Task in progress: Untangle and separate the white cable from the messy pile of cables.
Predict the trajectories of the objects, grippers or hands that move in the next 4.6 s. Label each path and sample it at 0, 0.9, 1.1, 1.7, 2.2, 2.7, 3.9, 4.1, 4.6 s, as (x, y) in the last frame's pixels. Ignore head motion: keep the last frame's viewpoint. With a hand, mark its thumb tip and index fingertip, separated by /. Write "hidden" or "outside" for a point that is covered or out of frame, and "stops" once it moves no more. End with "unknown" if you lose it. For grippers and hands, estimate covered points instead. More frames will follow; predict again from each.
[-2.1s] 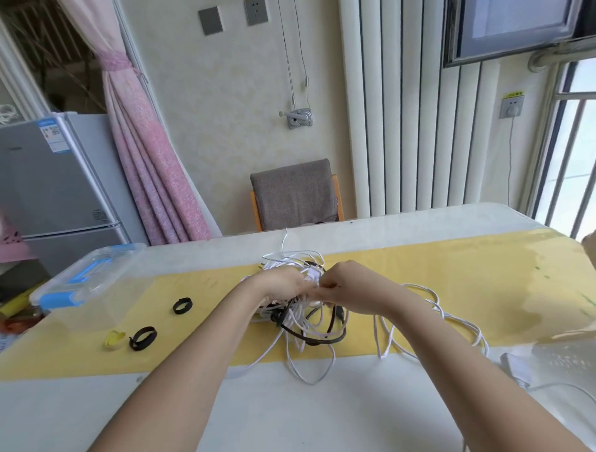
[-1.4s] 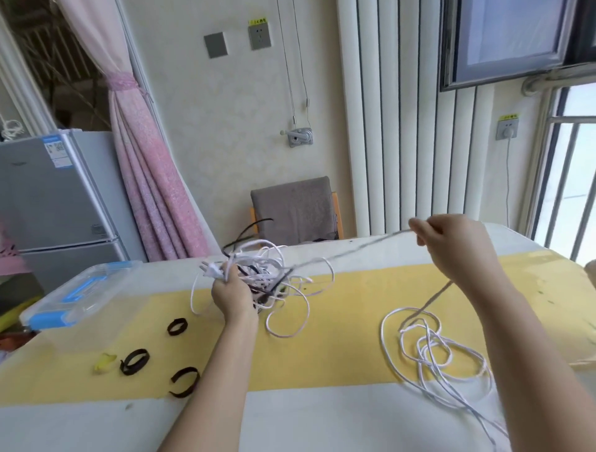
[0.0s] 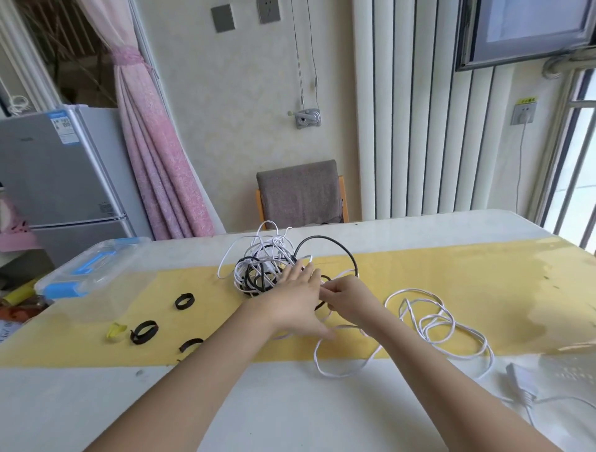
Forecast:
tangled bundle of white and black cables: (267, 266) (287, 265) (291, 280) (250, 251) (289, 271) (277, 257) stops
long white cable: (433, 326) (439, 321) (444, 323) (421, 336) stops
left hand: (333, 331)/(318, 264) (312, 246)/(293, 240) (310, 263)/(289, 263) (202, 227)/(210, 220) (276, 253)/(273, 257) (364, 243)/(371, 243) (339, 256)/(337, 265) (337, 254)/(344, 259) (361, 262)/(340, 265)
right hand: (316, 291)/(328, 306) (329, 249)/(338, 260) (340, 254)/(351, 267) (354, 229)/(374, 234) (379, 268)/(381, 284) (376, 268)/(384, 275) (356, 266)/(342, 260) (360, 265)/(345, 264) (362, 270)/(362, 278)

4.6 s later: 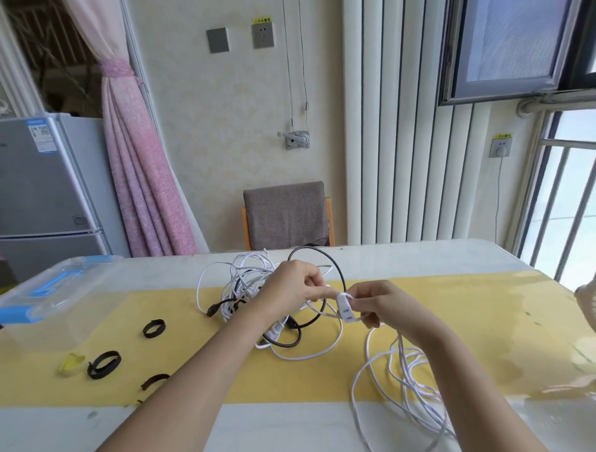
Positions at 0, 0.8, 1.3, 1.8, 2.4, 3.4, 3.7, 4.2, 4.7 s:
tangled bundle of white and black cables: (251, 289) (260, 290) (257, 291) (259, 291) (279, 307) (293, 302) (261, 296) stops
long white cable: (405, 377) (405, 373) (403, 375) (405, 378) (401, 375) (407, 373) (409, 367) (413, 385) (419, 410)
left hand: (344, 294)/(322, 295) (351, 287)/(347, 305) (340, 291)/(333, 306) (336, 283)/(331, 299) (341, 279)/(336, 295) (314, 248)/(320, 262) (344, 281)/(344, 276) (345, 262)/(338, 278) (341, 275)/(348, 298)
right hand: (345, 302)/(345, 311) (359, 307)/(358, 299) (343, 302)/(349, 308) (340, 316)/(352, 301) (341, 298)/(352, 289) (375, 300)/(378, 287) (382, 274)/(375, 256) (325, 313)/(318, 310) (354, 292)/(354, 303)

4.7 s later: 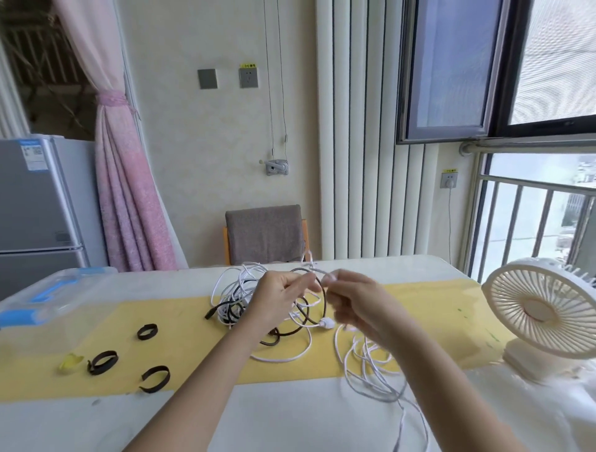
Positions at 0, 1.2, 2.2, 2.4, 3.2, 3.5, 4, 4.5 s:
tangled bundle of white and black cables: (247, 298) (247, 298) (241, 286) (237, 258) (269, 290) (268, 290) (265, 288) (257, 248)
long white cable: (368, 363) (361, 367) (381, 350) (378, 352) (382, 346) (377, 347) (344, 336) (353, 325)
left hand: (314, 272)/(319, 289) (323, 325)/(328, 330) (209, 266)/(213, 258) (193, 238)/(197, 233) (266, 298)/(247, 273) (265, 290)/(252, 292) (272, 278)/(263, 290) (237, 250)/(237, 254)
right hand: (323, 283)/(323, 290) (311, 298)/(314, 319) (410, 254)/(404, 257) (400, 280)/(401, 285) (272, 314)/(283, 303) (287, 305)/(282, 308) (310, 264)/(302, 266) (332, 243)/(325, 248)

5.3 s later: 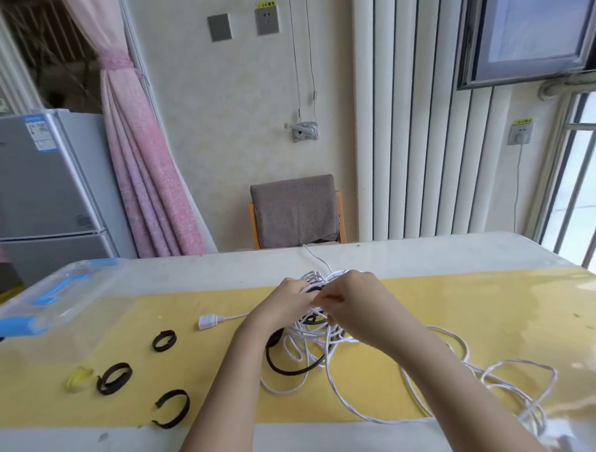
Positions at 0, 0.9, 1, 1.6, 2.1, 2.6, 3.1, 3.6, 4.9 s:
tangled bundle of white and black cables: (307, 324) (319, 332) (318, 332) (298, 336) (271, 286) (277, 293) (299, 331) (306, 342) (321, 344)
long white cable: (475, 375) (471, 377) (470, 377) (462, 373) (431, 379) (445, 382) (471, 375) (471, 377) (502, 392)
left hand: (323, 292)/(303, 299) (319, 312)/(326, 289) (317, 319)/(315, 297) (301, 308)/(311, 275) (251, 276)/(251, 277) (255, 269)/(257, 251) (318, 302)/(305, 303) (337, 303)/(318, 323) (325, 298)/(304, 310)
right hand: (337, 304)/(331, 307) (349, 293)/(360, 308) (344, 303)/(367, 323) (327, 309)/(324, 323) (350, 239)/(339, 262) (394, 318)/(388, 331) (321, 313)/(338, 281) (352, 317)/(332, 319) (336, 266)/(336, 270)

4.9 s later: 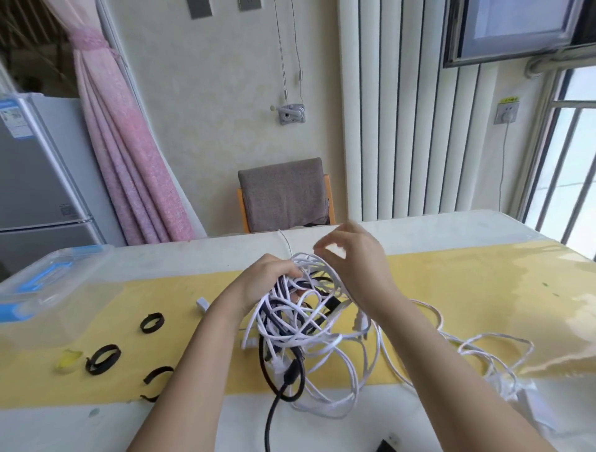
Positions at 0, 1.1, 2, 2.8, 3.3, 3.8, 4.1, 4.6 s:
tangled bundle of white and black cables: (300, 317) (283, 274) (296, 292) (286, 294) (298, 288) (294, 295) (287, 300) (309, 297)
long white cable: (466, 352) (422, 350) (455, 344) (397, 352) (391, 354) stops
left hand: (303, 274)/(283, 286) (253, 221)/(238, 224) (291, 225)/(282, 254) (278, 232)/(292, 255) (266, 248)/(271, 215) (281, 264)/(277, 258) (284, 269)/(273, 265) (308, 258)/(284, 279)
right hand: (315, 244)/(316, 248) (343, 237)/(339, 246) (288, 263)/(311, 271) (311, 242)/(306, 244) (310, 247)/(341, 249) (306, 251)/(317, 252) (299, 256)/(315, 273) (334, 215)/(334, 236)

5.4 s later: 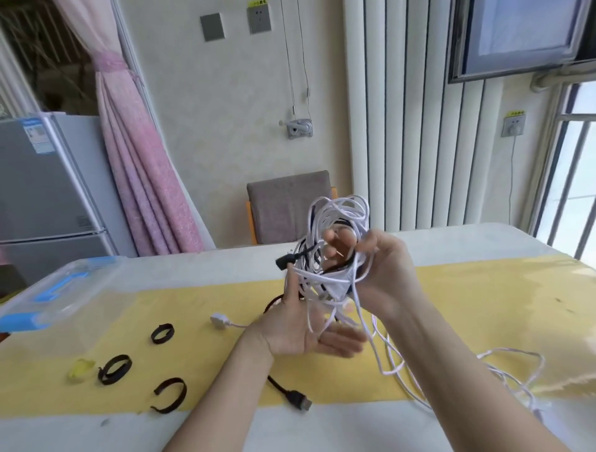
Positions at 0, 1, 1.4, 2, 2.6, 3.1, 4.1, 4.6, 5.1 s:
tangled bundle of white and black cables: (328, 256) (272, 280) (281, 310) (266, 306) (265, 290) (277, 298) (269, 303) (273, 308) (267, 308)
long white cable: (400, 365) (413, 362) (406, 365) (453, 360) (453, 360) (453, 360) (435, 368) (449, 367) (453, 370)
left hand: (306, 260)/(372, 309) (263, 282)/(258, 283) (257, 296)/(239, 303) (306, 355)/(297, 336) (280, 318)/(274, 313) (316, 319)/(317, 301) (282, 340)/(289, 322) (282, 312)/(294, 310) (269, 358)/(288, 360)
right hand: (356, 247)/(351, 241) (330, 290)/(331, 293) (326, 291)/(324, 298) (319, 329)/(315, 322) (302, 300)/(306, 294) (338, 280)/(340, 281) (368, 209)/(348, 186) (442, 295)/(419, 291) (295, 318)/(299, 334)

